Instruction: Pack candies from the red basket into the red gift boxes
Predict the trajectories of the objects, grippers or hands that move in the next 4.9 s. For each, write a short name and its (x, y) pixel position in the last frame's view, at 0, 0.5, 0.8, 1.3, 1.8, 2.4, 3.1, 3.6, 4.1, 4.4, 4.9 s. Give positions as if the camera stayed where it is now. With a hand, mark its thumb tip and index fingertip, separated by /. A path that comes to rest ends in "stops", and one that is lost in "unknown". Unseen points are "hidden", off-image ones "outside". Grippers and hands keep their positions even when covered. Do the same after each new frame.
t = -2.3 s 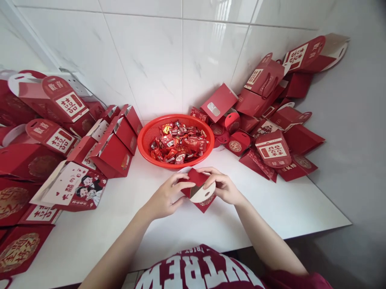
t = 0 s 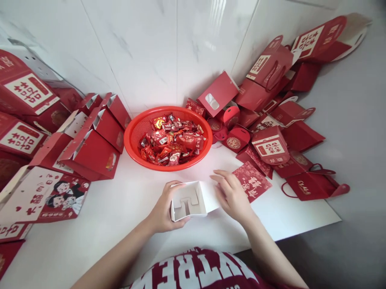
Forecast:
small red gift box with gold emblem: (189, 201) (184, 196) (184, 196) (184, 194) (182, 196) (182, 191) stops
red floral-patterned gift bag: (250, 182) (229, 175) (281, 134) (259, 110) stops
dark red candy packet with round logo: hidden hidden hidden hidden hidden hidden (175, 157) (181, 147) (183, 182) (175, 195) (173, 193)
left hand: (187, 218)/(185, 186) (182, 213)/(181, 183) (182, 211)/(181, 183) (182, 210)/(178, 181) (183, 215)/(177, 179) (182, 210)/(174, 176) stops
right hand: (217, 190)/(209, 179) (241, 184)/(231, 176) (287, 149)/(279, 145) (240, 128)/(240, 119) (192, 189)/(202, 196) (190, 161)/(195, 174) (175, 166)/(169, 161) (175, 151)/(170, 146) (183, 170)/(176, 166) (181, 153)/(178, 160) (162, 169)/(167, 166)

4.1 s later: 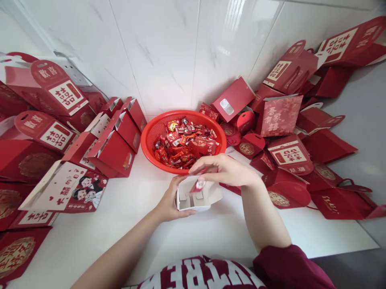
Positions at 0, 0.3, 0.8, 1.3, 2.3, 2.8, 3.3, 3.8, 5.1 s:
dark red candy packet with round logo: (200, 185) (187, 197) (186, 195) (186, 195) (190, 199) (187, 194) (186, 195) (186, 194) hidden
red candy packet: hidden hidden hidden hidden hidden hidden (189, 137) (187, 130) (184, 194)
left hand: (194, 214)/(187, 176) (193, 214)/(186, 177) (193, 214)/(188, 177) (193, 215)/(188, 178) (196, 220)/(193, 183) (193, 210)/(186, 178) stops
right hand: (200, 172)/(192, 168) (196, 156)/(192, 162) (176, 169)/(180, 167) (185, 166)/(179, 160) (162, 178)/(169, 175) (157, 164)/(158, 160) (197, 142)/(196, 138) (184, 137)/(185, 130) (284, 139)/(278, 123)

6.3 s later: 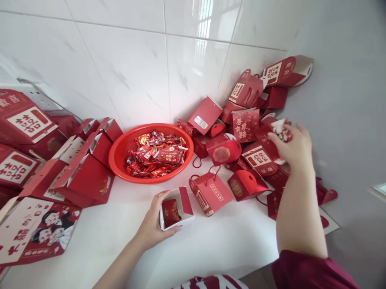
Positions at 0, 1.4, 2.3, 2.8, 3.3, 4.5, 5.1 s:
small red double-happiness box with cord handles: (211, 193) (210, 208) (222, 138) (215, 147) stops
red candy packet: (171, 211) (169, 214) (165, 209) (163, 209) (162, 209) (165, 209) (167, 210)
small red wrapped candy: hidden hidden hidden hidden hidden (154, 150) (177, 212)
left hand: (178, 225)/(170, 192) (179, 231)/(169, 194) (175, 228)/(164, 193) (173, 226)/(165, 191) (172, 227)/(163, 190) (174, 228)/(165, 193) (168, 229)/(156, 187)
right hand: (271, 133)/(287, 120) (220, 223)/(210, 181) (209, 157)/(211, 144) (171, 162)/(171, 161) unknown

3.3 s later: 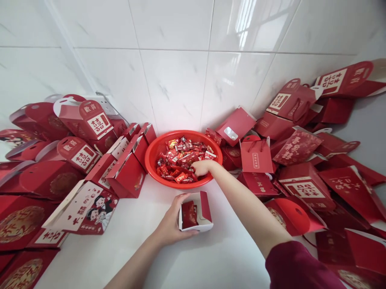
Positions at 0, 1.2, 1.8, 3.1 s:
small red gift box with gold emblem: (195, 212) (198, 215) (202, 221) (202, 222)
small red wrapped candy: hidden (185, 154) (204, 221) hidden
left hand: (197, 235)/(190, 195) (199, 237)/(194, 198) (195, 237)/(186, 190) (191, 216)/(192, 199)

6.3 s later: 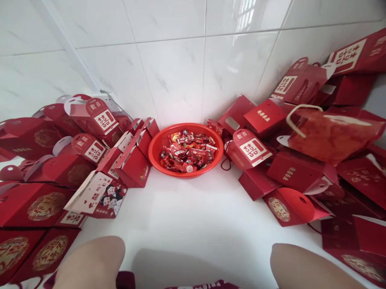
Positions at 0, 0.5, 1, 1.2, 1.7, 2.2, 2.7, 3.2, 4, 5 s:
small red double-happiness box with cord handles: (247, 150) (247, 150) (247, 150) (230, 154) (216, 181) (194, 212) (197, 212) (199, 212) (197, 215) (187, 214)
red round-topped gift box with gold medallion: hidden hidden hidden hidden (365, 202) (365, 202) (309, 200) (289, 190) stops
red gift box with white-lined handle flaps: (369, 234) (369, 234) (369, 234) (369, 234) (369, 234) (369, 234) (369, 234) (348, 203) (329, 208) (329, 208)

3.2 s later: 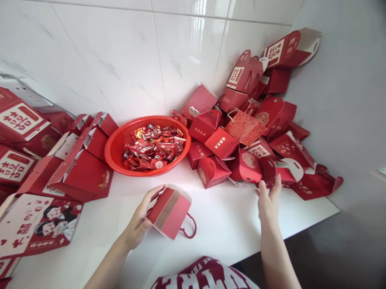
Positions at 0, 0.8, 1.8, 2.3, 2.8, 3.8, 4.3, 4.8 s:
small red double-happiness box with cord handles: (169, 211) (168, 215) (159, 217) (161, 214) (170, 214) (169, 197) (167, 197) (164, 195)
red gift box with white-lined handle flaps: (280, 170) (263, 180) stops
left hand: (149, 220)/(162, 188) (154, 227)/(167, 210) (140, 212)/(130, 225) (148, 217)/(151, 214) (164, 240)/(158, 224) (172, 215)/(163, 186) (169, 214)/(161, 186) (166, 212)/(158, 186)
right hand: (259, 184)/(276, 173) (180, 225)/(166, 221) (178, 223)/(169, 226) (178, 217)/(175, 220) (174, 218)/(167, 191) (156, 163)/(159, 167) unknown

